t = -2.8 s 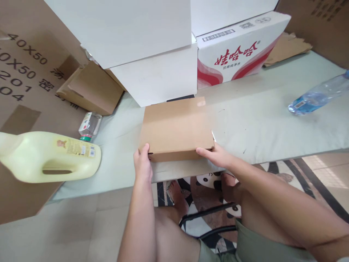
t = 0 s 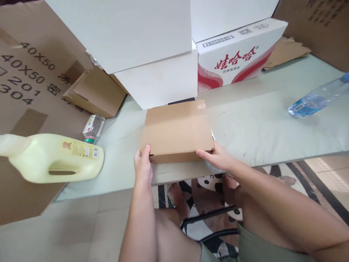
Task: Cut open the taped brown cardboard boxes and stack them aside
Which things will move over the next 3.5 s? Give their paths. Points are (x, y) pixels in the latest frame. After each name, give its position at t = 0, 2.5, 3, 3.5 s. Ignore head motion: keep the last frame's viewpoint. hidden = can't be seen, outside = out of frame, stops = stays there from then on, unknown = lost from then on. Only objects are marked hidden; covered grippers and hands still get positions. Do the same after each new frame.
flat brown cardboard box: (177, 132) hidden (167, 149) (162, 143)

